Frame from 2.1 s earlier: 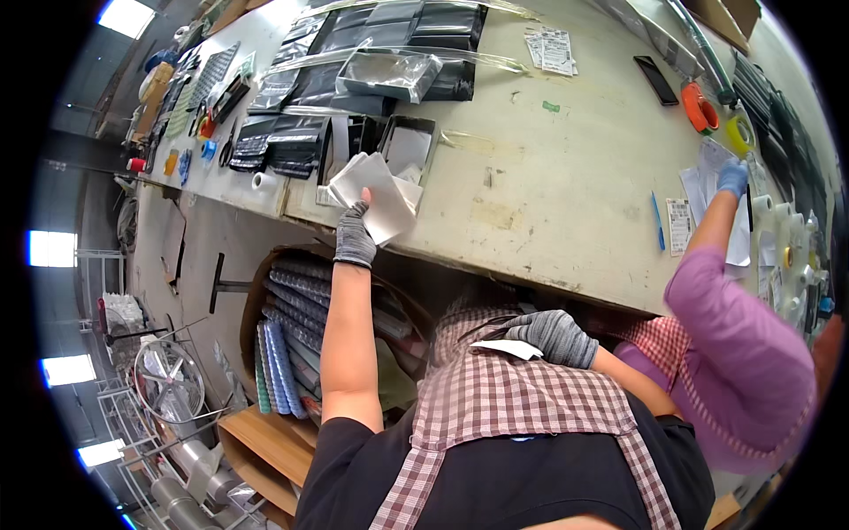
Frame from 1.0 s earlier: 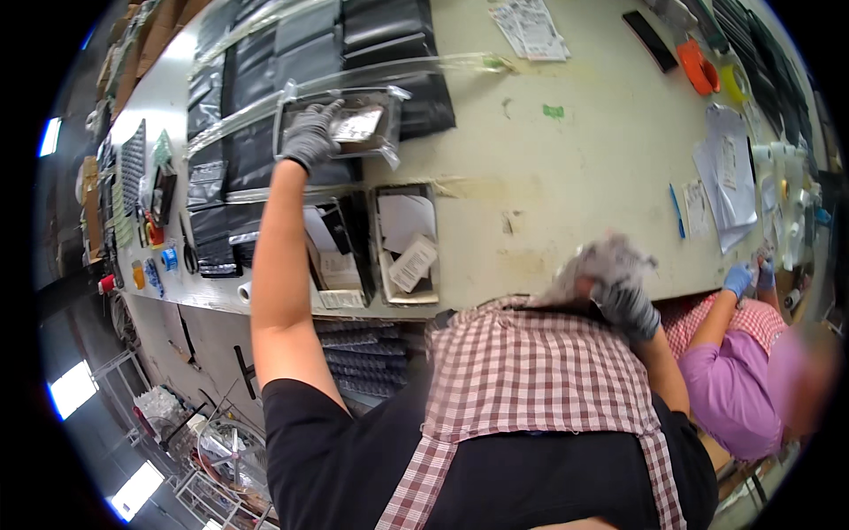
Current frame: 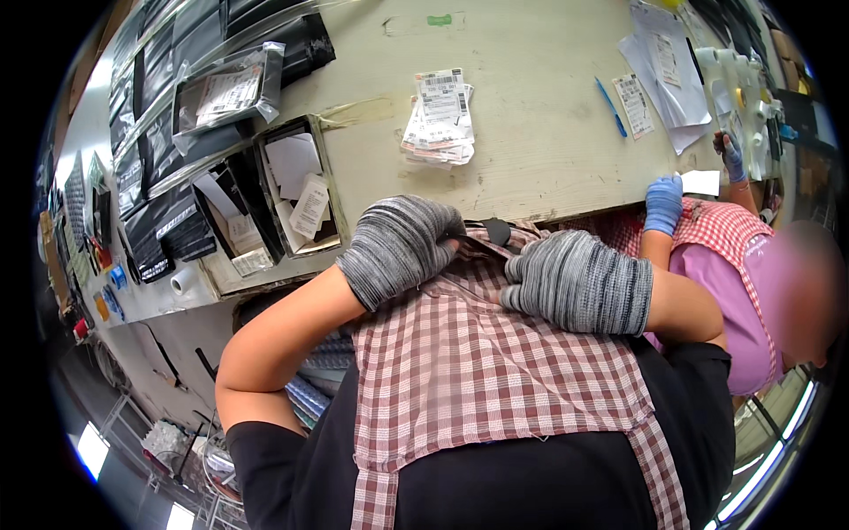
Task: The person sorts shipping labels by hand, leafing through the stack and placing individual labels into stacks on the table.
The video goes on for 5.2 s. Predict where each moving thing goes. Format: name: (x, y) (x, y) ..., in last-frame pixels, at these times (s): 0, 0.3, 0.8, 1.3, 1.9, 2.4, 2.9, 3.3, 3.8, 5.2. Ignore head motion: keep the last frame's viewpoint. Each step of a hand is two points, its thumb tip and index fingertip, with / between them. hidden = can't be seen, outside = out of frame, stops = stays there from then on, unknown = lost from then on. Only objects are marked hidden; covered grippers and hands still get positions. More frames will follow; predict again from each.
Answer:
thick stack of shipping labels: (439, 121) (439, 121) (439, 121) (439, 121) (440, 103) (453, 75) (473, 65) (502, 97) (498, 94) (457, 77)
left hand: (457, 241)/(454, 230) (462, 250)/(460, 235) (455, 277)/(455, 267) (399, 118)/(389, 127) (441, 137)/(421, 128) (436, 125)/(425, 132) (412, 127)/(410, 117) (446, 95)/(437, 48) (440, 96)/(428, 56) (423, 119)/(418, 113)
right hand: (524, 305)/(517, 291) (529, 322)/(516, 321) (500, 302)/(493, 290) (477, 112)/(492, 112) (443, 154)/(475, 120) (460, 120)/(466, 107) (460, 108)/(458, 99) (459, 147)/(430, 135) (467, 126)/(454, 140) (442, 134)/(449, 143)

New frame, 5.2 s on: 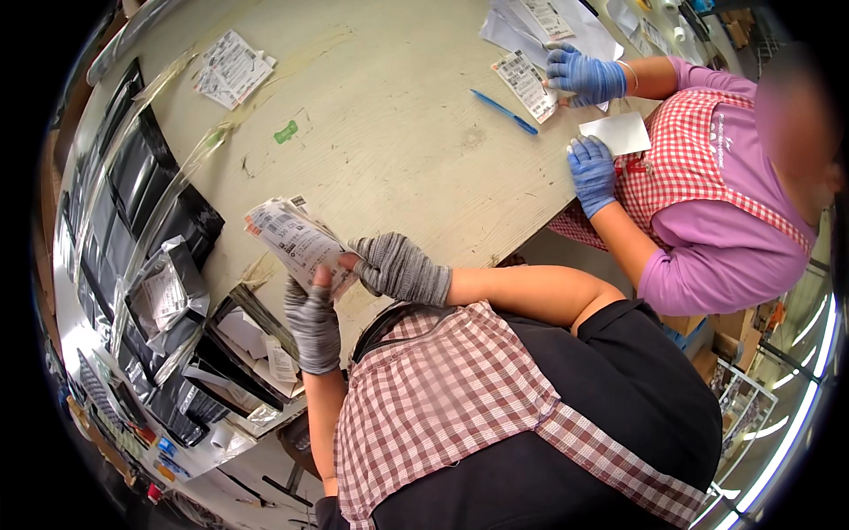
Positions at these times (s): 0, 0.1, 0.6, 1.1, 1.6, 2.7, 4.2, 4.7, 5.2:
thick stack of shipping labels: (301, 244) (298, 248) (297, 242) (312, 270) (308, 264) (308, 261) (295, 268) (287, 263) (298, 274)
left hand: (315, 266)/(314, 251) (326, 267)/(325, 260) (311, 268)/(326, 276) (297, 266)/(314, 240) (299, 266)/(319, 242) (302, 271)/(307, 258) (287, 284)/(295, 268) (277, 282)/(281, 261) (289, 291)/(297, 275)
right hand: (343, 263)/(359, 260) (346, 266)/(361, 257) (343, 260)/(353, 248) (332, 282)/(334, 258) (334, 276)/(341, 246) (340, 259)/(352, 244) (256, 125)/(250, 97) (257, 102)/(255, 77) (267, 97)/(252, 72)

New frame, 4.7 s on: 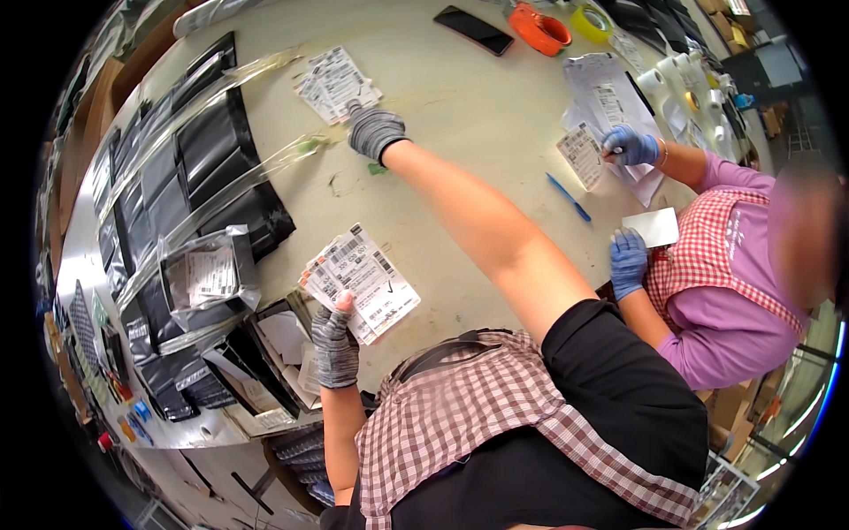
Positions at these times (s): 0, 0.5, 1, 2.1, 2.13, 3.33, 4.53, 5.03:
thick stack of shipping labels: (361, 282) (369, 294) (398, 211) (383, 165) (383, 166) (417, 241) (436, 282) (403, 265)
single shipping label: hidden hidden hidden (419, 54) (419, 56) (453, 87) (411, 49) hidden
left hand: (347, 296)/(349, 279) (355, 307)/(361, 295) (372, 215)/(368, 208) (365, 153)/(365, 144) (365, 154)/(365, 145) (388, 247)/(387, 226) (409, 282)/(411, 275) (386, 267)/(391, 264)
right hand: (355, 127)/(356, 102) (364, 125)/(355, 96) (360, 92)/(382, 48) (417, 61)/(439, 31) (419, 60)/(441, 27) (494, 113)/(493, 108) (436, 59)/(447, 56) (430, 254)/(438, 242)

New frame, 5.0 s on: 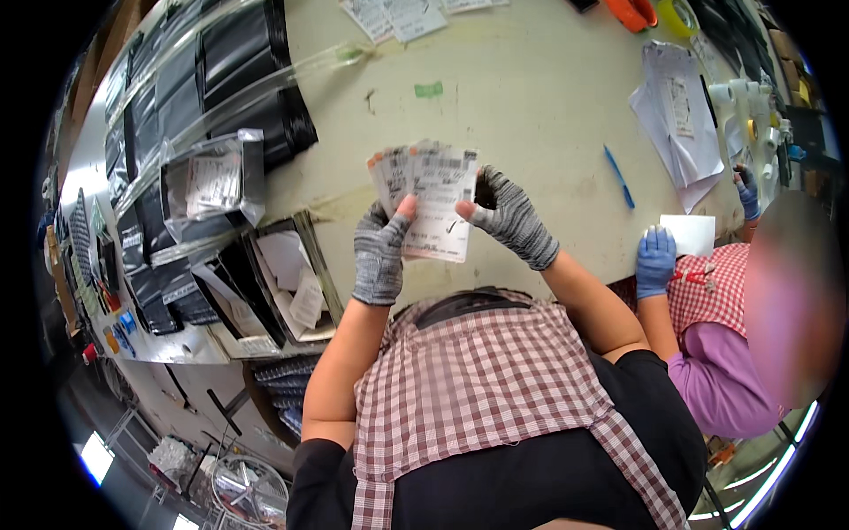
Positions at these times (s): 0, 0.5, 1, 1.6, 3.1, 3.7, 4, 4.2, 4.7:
thick stack of shipping labels: (424, 199) (393, 224) (367, 217) (379, 214) stops
check-marked shipping label: (440, 203) (426, 215) (450, 154) (436, 154) (436, 154) hidden hidden hidden hidden
check-marked shipping label: hidden hidden (355, 238) (365, 232) (380, 223) (407, 192) (404, 177) stops
check-marked shipping label: hidden hidden hidden hidden hidden (369, 204) (376, 208) (382, 207) (458, 155)
left hand: (406, 199)/(411, 195) (386, 227)/(399, 220) (355, 224)/(364, 217) (364, 220)/(375, 219) (374, 222)/(384, 225) (379, 221)/(385, 216) (372, 222)/(378, 217) (378, 220)/(384, 216) (359, 216)/(379, 217)
right hand: (456, 193)/(466, 181) (439, 210)/(453, 207) (460, 153)/(471, 150) (414, 227)/(429, 220) (431, 218)/(438, 214) (454, 193)/(455, 200) (477, 166)/(487, 163) (448, 191)/(459, 181) (490, 173)/(495, 168)

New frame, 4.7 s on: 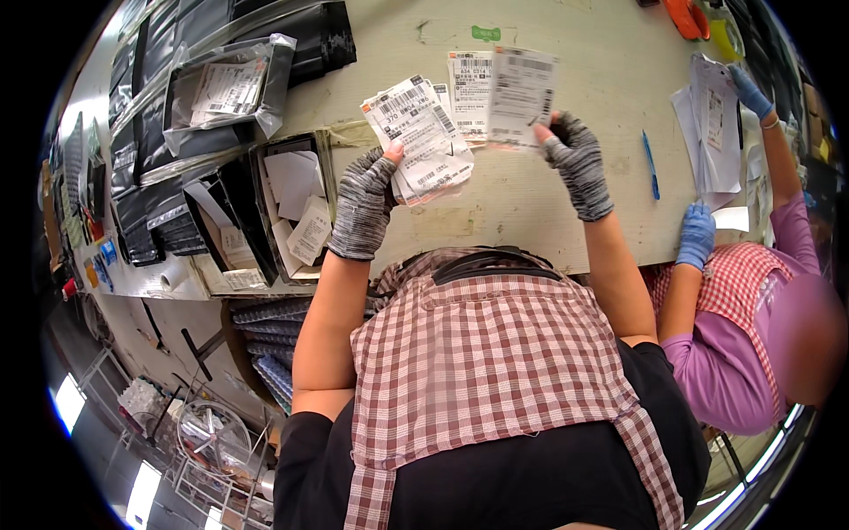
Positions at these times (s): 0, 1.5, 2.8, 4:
thick stack of shipping labels: (418, 139) (449, 145) (477, 99) (488, 105)
check-marked shipping label: (521, 97) (558, 127) stops
left hand: (394, 140)/(412, 149) (417, 149)/(434, 158) (452, 126)/(452, 120) (462, 98)/(463, 52)
right hand: (536, 130)/(540, 126) (496, 165)/(503, 164) (601, 133)/(610, 129) (552, 169)/(555, 158)

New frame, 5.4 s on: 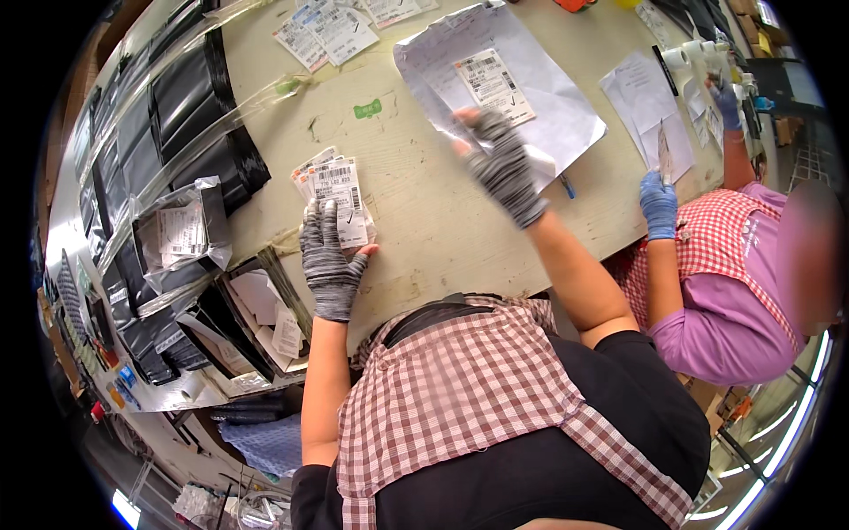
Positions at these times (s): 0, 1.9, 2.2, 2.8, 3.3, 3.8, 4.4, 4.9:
small stack of shipping labels: (495, 86) (440, 179) (443, 176) (463, 150) (400, 189) (405, 178) stops
blue-topped shipping label: hidden (393, 200) (394, 198) (361, 210) (329, 181) stops
left hand: (377, 249)/(333, 202) (381, 207)/(394, 197) (378, 201)/(393, 193) (335, 213)/(328, 208) (376, 198)/(375, 206) (358, 188)/(359, 210) (355, 199)/(380, 208) (356, 204)/(383, 198)
right hand: (453, 148)/(460, 115) (457, 176)/(437, 163) (462, 173)/(441, 156) (476, 160)/(457, 157) (428, 191)/(422, 173) (427, 177)/(420, 156) (421, 182)/(407, 171) (426, 177)/(411, 171)

